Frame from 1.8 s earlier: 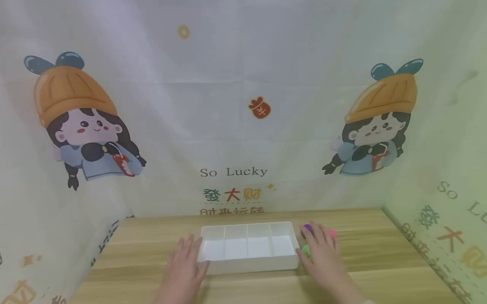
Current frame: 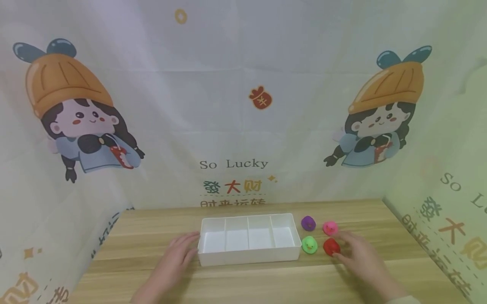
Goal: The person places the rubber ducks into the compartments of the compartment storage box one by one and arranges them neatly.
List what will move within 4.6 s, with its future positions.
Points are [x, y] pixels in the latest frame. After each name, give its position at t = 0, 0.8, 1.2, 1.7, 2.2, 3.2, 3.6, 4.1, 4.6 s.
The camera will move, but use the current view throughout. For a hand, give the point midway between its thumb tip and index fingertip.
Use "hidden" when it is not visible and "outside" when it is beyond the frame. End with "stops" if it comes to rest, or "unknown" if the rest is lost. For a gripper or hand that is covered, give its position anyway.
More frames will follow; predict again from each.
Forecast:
red rubber duck: [331, 247] [331, 247] [330, 247] [332, 246] [328, 241] [315, 231] [305, 228] [293, 227] [284, 227]
right hand: [320, 238] [319, 242] [318, 242] [320, 239] [315, 234] [303, 225] [294, 223] [284, 223] [275, 223]

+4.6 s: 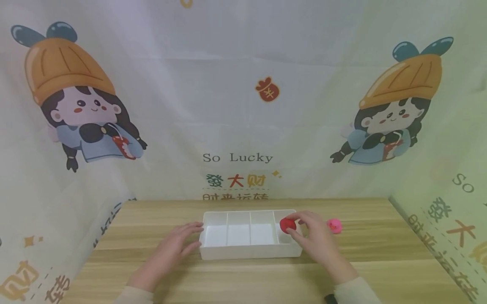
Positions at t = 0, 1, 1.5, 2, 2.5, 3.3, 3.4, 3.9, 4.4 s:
red rubber duck: [288, 225] [277, 225] [270, 226] [263, 224] [255, 224] [244, 225] [242, 224] [237, 223] [230, 223]
right hand: [278, 219] [267, 220] [261, 221] [254, 219] [246, 220] [235, 220] [234, 220] [229, 218] [222, 219]

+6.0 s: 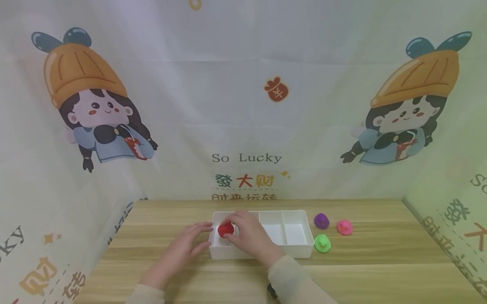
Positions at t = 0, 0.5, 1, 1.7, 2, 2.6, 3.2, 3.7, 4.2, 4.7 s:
right hand: [219, 225] [219, 227] [218, 229] [219, 229] [218, 229] [222, 221] [233, 222] [243, 223] [256, 222] [266, 221]

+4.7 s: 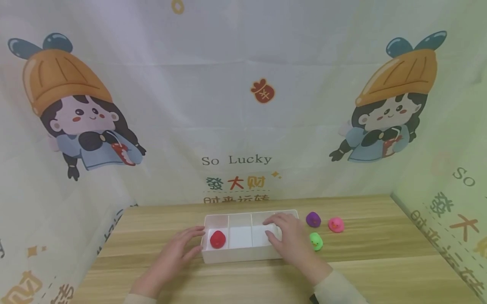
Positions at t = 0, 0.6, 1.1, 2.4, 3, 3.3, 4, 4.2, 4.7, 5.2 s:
right hand: [258, 222] [275, 220] [289, 219] [303, 226] [304, 230] [304, 231] [303, 234] [303, 233] [303, 230] [303, 225]

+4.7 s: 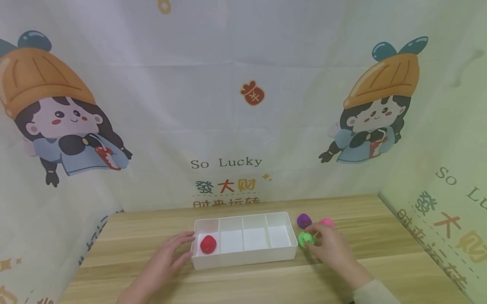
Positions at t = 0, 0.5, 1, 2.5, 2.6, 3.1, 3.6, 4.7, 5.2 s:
green rubber duck: [306, 240] [305, 235] [304, 231] [294, 223] [294, 223] [281, 226] [271, 229] [257, 228] [249, 228]
right hand: [294, 232] [294, 227] [294, 224] [285, 218] [283, 219] [272, 221] [262, 223] [249, 222] [241, 223]

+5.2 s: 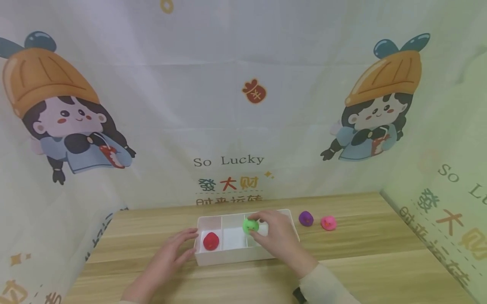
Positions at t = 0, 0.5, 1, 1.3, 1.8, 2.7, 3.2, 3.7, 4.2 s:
green rubber duck: [251, 225] [243, 225] [237, 226] [236, 228] [234, 231] [234, 239] stops
right hand: [243, 220] [236, 219] [230, 220] [230, 222] [227, 225] [228, 231] [228, 224] [242, 220] [253, 221]

